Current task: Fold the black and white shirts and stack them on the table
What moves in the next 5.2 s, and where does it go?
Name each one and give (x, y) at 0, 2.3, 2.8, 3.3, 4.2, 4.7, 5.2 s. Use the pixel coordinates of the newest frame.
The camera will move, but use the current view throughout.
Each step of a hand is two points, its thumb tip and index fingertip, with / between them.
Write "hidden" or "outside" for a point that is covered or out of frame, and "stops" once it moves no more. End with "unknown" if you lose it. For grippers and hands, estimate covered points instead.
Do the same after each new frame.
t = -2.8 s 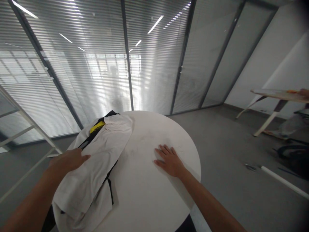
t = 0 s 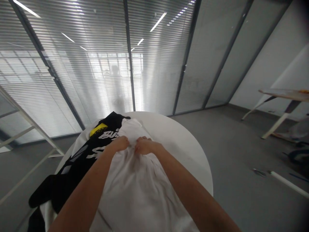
white T-shirt: (137, 184) (146, 169) (143, 166) (147, 167) (145, 166) (142, 166) (142, 165)
left hand: (130, 143)/(129, 144) (131, 137)/(131, 132) (110, 127)/(112, 126) (131, 140)/(132, 135) (132, 139)/(133, 135) (132, 139)/(133, 135) (134, 140)/(133, 134)

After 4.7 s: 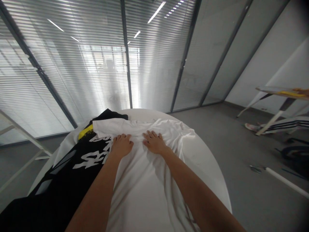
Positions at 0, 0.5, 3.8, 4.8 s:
white T-shirt: (142, 174) (142, 173) hidden (138, 167)

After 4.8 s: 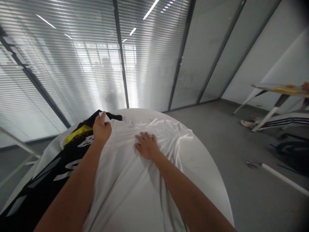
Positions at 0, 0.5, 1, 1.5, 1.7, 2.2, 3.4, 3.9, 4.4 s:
white T-shirt: (131, 174) (131, 174) (135, 174) (135, 174) (135, 174) (135, 174) (145, 174) stops
left hand: (108, 123)/(107, 112) (103, 122)/(100, 111) (130, 132)/(132, 123) (123, 136)/(126, 131) (125, 137)/(129, 133) (126, 135)/(127, 129) stops

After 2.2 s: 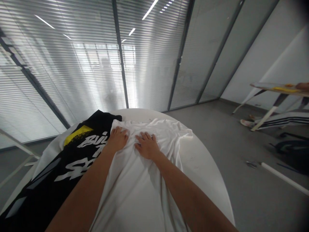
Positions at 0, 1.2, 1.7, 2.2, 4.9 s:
white T-shirt: (135, 174) (145, 174) (145, 174) (146, 174) (143, 174)
right hand: (135, 144)/(136, 136) (180, 126)/(178, 123) (184, 123)/(181, 121) (183, 129)/(188, 123) (166, 134)/(168, 129)

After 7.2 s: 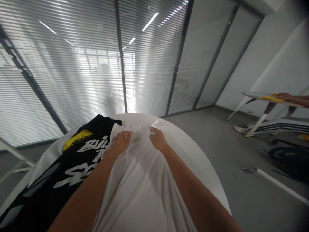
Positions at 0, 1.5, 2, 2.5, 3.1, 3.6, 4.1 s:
white T-shirt: (139, 175) (126, 174) (130, 171) (131, 172) (130, 170) (130, 172) (131, 172)
right hand: (152, 136)/(148, 128) (121, 161)/(117, 160) (139, 152)/(136, 148) (144, 145)/(141, 145) (144, 131)/(142, 128) (144, 132)/(142, 130) (141, 141)/(139, 136)

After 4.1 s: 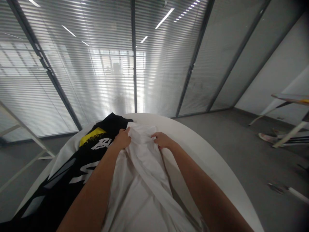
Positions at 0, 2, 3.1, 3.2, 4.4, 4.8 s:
white T-shirt: (142, 175) (157, 178) (159, 175) (159, 176) (161, 182) (165, 188)
right hand: (153, 143)/(151, 138) (167, 143)/(164, 137) (171, 165)/(175, 157) (173, 167)/(175, 157) (194, 212)/(187, 166) (206, 206)/(196, 168)

